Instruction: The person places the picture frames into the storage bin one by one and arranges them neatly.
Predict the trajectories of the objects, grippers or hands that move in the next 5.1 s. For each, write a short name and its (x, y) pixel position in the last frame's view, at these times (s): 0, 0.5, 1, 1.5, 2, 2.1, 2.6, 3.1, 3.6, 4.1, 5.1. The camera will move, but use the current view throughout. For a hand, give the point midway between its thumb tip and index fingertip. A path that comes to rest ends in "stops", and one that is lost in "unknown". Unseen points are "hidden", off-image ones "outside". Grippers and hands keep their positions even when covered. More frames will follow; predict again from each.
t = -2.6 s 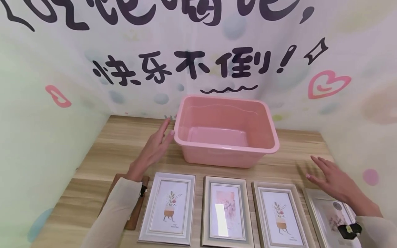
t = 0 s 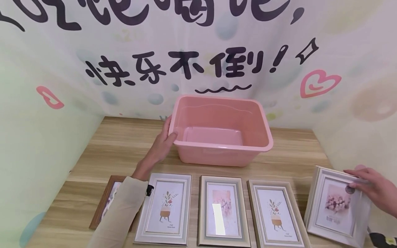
silver-white picture frame with pink flower photo: (337, 206) (342, 196) (336, 174) (327, 149) (320, 131) (318, 127) (308, 105) (279, 100) (260, 112) (251, 120) (247, 126)
right hand: (342, 178) (355, 169) (355, 159) (350, 136) (349, 118) (349, 114) (342, 89) (306, 81) (274, 94) (259, 108) (253, 117)

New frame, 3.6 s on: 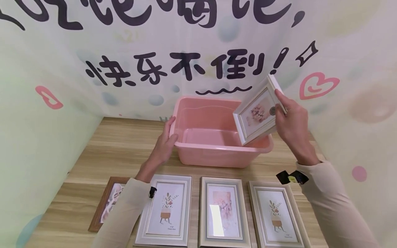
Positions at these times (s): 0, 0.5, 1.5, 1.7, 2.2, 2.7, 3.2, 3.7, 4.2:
silver-white picture frame with pink flower photo: (261, 113) (251, 121) (247, 124) (247, 124) (251, 123) (252, 127) stops
right hand: (275, 95) (260, 110) (253, 118) (255, 118) (264, 117) (281, 139) (277, 169) (272, 189) (281, 186)

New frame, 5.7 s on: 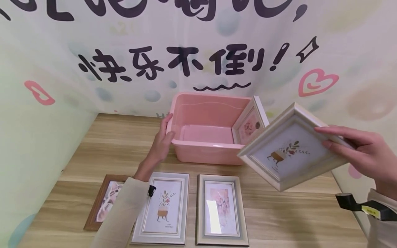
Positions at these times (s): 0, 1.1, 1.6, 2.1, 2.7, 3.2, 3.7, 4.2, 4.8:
beige picture frame with potted plant print: (292, 148) (259, 106) (244, 114) (237, 120) (237, 123) (238, 125) (240, 125) stops
right hand: (319, 138) (278, 93) (255, 102) (242, 110) (240, 115) (243, 112) (244, 114) (244, 113) (246, 120)

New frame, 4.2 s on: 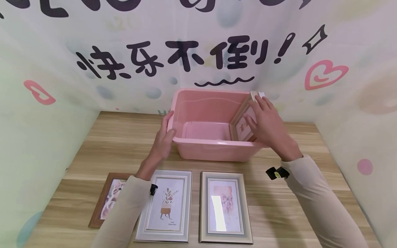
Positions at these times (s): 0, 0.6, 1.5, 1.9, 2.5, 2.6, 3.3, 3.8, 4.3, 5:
champagne-gold picture frame with pink flower photo: (225, 206) (225, 206) (225, 206) (225, 206) (225, 206) (225, 206) (225, 206) (226, 205) (228, 205) (231, 200)
right hand: (247, 109) (250, 116) (241, 141) (232, 161) (225, 175) (224, 176) (223, 177) (226, 173) (229, 173) (232, 171)

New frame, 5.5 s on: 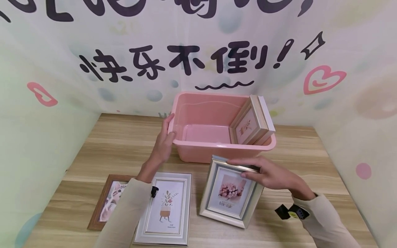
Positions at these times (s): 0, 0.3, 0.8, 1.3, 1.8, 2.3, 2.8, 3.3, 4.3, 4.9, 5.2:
champagne-gold picture frame with pink flower photo: (232, 192) (236, 180) (245, 155) (252, 143) (255, 135) (258, 112) (252, 102) (243, 108) (232, 122) stops
right hand: (235, 169) (242, 159) (257, 138) (270, 126) (279, 117) (283, 98) (277, 87) (257, 95) (238, 115) (235, 114) (235, 113)

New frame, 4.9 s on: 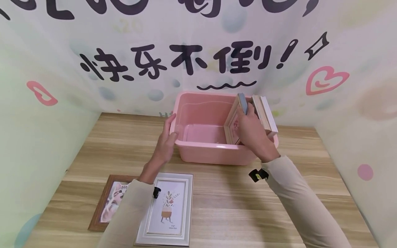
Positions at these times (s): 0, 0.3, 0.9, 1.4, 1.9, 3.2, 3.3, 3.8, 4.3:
right hand: (237, 115) (237, 113) (245, 113) (238, 113) (221, 131) (182, 174) (180, 175) stops

